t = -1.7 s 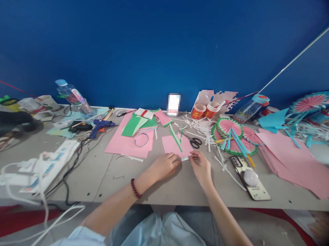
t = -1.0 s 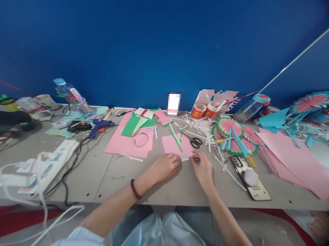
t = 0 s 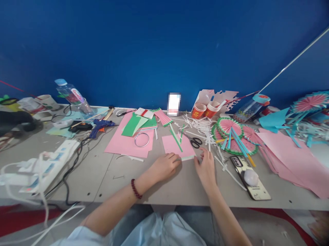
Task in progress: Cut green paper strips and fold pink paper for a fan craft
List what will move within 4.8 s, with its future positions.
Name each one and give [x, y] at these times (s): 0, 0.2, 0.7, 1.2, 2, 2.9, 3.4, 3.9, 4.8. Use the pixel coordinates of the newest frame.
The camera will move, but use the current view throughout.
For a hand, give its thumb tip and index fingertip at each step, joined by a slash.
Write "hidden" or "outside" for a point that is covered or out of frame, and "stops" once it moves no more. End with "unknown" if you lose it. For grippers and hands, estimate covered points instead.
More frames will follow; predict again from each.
white tape roll: [142, 139] [142, 139] [142, 139] [142, 139] [149, 135] [171, 146] [171, 145] [171, 148] [163, 145]
left hand: [174, 167]/[180, 164] [175, 166]/[181, 164] [174, 167]/[181, 163] [168, 155]/[174, 155] [155, 143]/[156, 142] [169, 151]/[169, 149] [169, 151]/[170, 150] [171, 152]/[171, 154] [161, 144]/[159, 148]
right hand: [197, 156]/[197, 149] [190, 164]/[184, 158] [194, 164]/[190, 160] [197, 163]/[193, 158] [196, 154]/[191, 148] [177, 153]/[172, 146] [176, 153]/[172, 147] [175, 152]/[175, 151] [171, 156]/[170, 158]

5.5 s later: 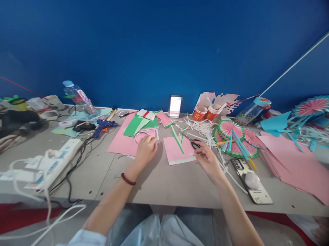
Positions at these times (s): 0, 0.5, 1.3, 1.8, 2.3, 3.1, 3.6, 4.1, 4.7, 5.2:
left hand: [156, 144]/[159, 140] [181, 172]/[189, 165] [193, 174]/[195, 167] [193, 176]/[196, 167] [193, 175]/[195, 169] [193, 176]/[196, 167] [193, 175]/[196, 168] [193, 175]/[196, 168] [193, 175]/[196, 167] [189, 180]/[192, 168]
right hand: [194, 154]/[195, 143] [198, 157]/[199, 148] [198, 158]/[198, 150] [198, 158]/[198, 150] [201, 155]/[201, 152] [199, 158]/[199, 160] [199, 158]/[199, 160] [201, 158]/[201, 158] [197, 157]/[198, 157] [198, 156]/[197, 157]

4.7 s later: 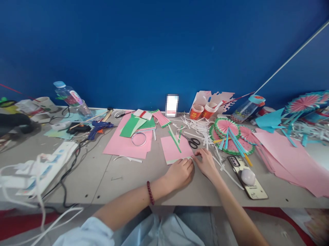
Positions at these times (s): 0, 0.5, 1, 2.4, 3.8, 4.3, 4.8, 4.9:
white tape backing strip: hidden hidden hidden [185, 159] [171, 162] [187, 162] [205, 162] [210, 163]
left hand: [191, 174]/[193, 165] [187, 179]/[190, 167] [170, 179]/[171, 167] [169, 178]/[168, 164] [169, 176]/[168, 162] stops
right hand: [194, 155]/[195, 156] [196, 155]/[194, 156] [191, 159]/[187, 154] [173, 167]/[168, 165] [170, 163]/[169, 163] [172, 164]/[171, 165] [207, 158]/[206, 161] [211, 159]/[211, 161]

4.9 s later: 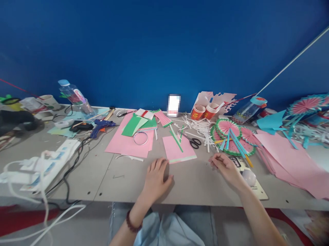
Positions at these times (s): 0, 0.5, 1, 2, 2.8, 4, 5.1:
left hand: [168, 174]/[169, 162] [178, 171]/[179, 160] stops
right hand: [212, 159]/[212, 161] [193, 163]/[187, 161] [185, 162]/[180, 163] [184, 161]/[181, 163] [185, 160]/[181, 160] stops

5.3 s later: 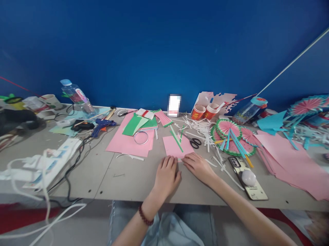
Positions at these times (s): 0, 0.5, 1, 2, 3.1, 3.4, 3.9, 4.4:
right hand: [185, 163]/[182, 161] [183, 159]/[182, 159] [183, 156]/[182, 158] [184, 159]/[182, 161] stops

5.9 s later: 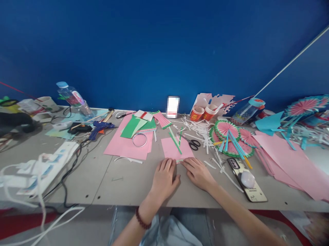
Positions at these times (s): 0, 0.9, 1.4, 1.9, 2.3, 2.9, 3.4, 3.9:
small pink paper sheet: [177, 150] [174, 148] [170, 155] stops
left hand: [177, 175]/[177, 161] [180, 155]/[181, 154] [178, 157]/[180, 156] [180, 159]/[184, 159] stops
right hand: [188, 169]/[180, 162] [189, 160]/[182, 158] [191, 160]/[186, 160] stops

